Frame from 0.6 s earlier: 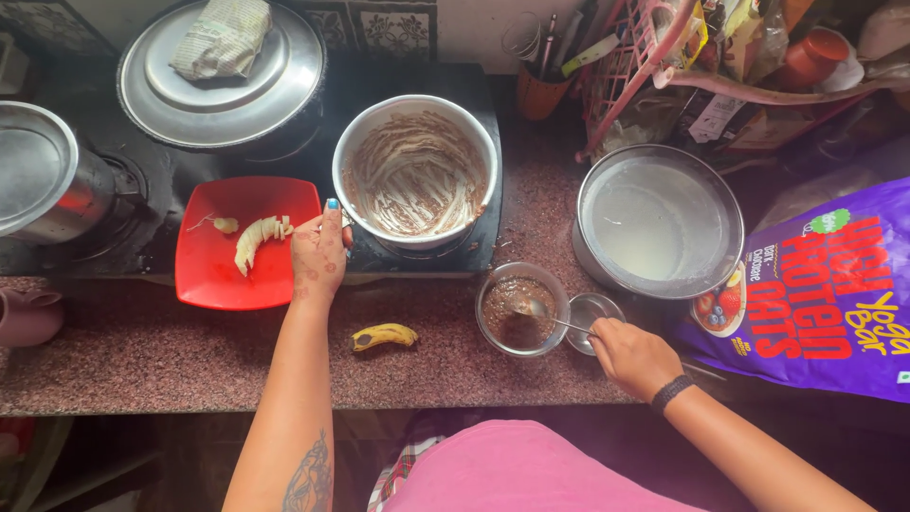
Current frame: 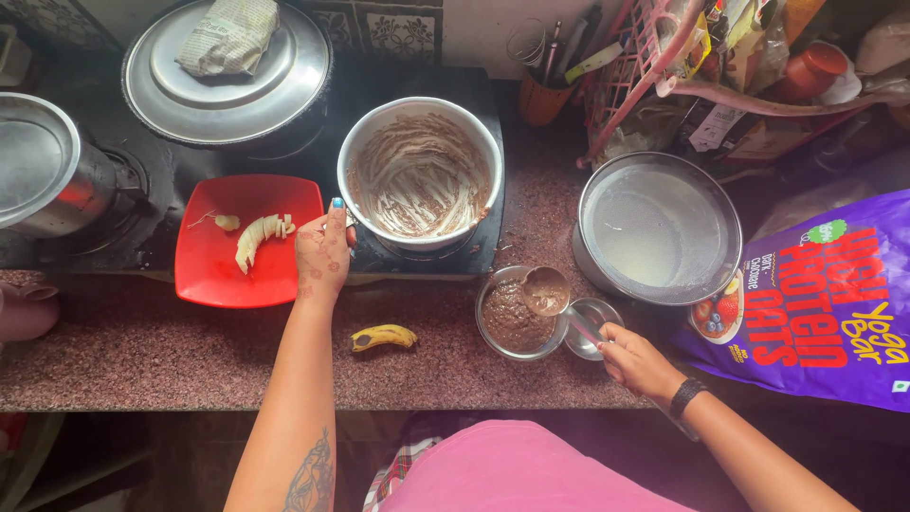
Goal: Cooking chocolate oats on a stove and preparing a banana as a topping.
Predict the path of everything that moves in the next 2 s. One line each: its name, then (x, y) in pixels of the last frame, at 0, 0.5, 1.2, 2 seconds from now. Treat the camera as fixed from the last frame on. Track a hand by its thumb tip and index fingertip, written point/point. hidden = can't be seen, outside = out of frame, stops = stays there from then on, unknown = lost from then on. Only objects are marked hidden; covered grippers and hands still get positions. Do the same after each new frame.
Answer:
long-handled steel ladle: (586, 331) (583, 325) (601, 337) (462, 182)
left hand: (339, 203)/(352, 241) (327, 181)/(345, 218) (329, 193)/(346, 232) (317, 209)/(333, 224)
right hand: (600, 345)/(601, 355) (602, 340)/(606, 351) (615, 339)/(608, 370) (467, 144)/(491, 141)

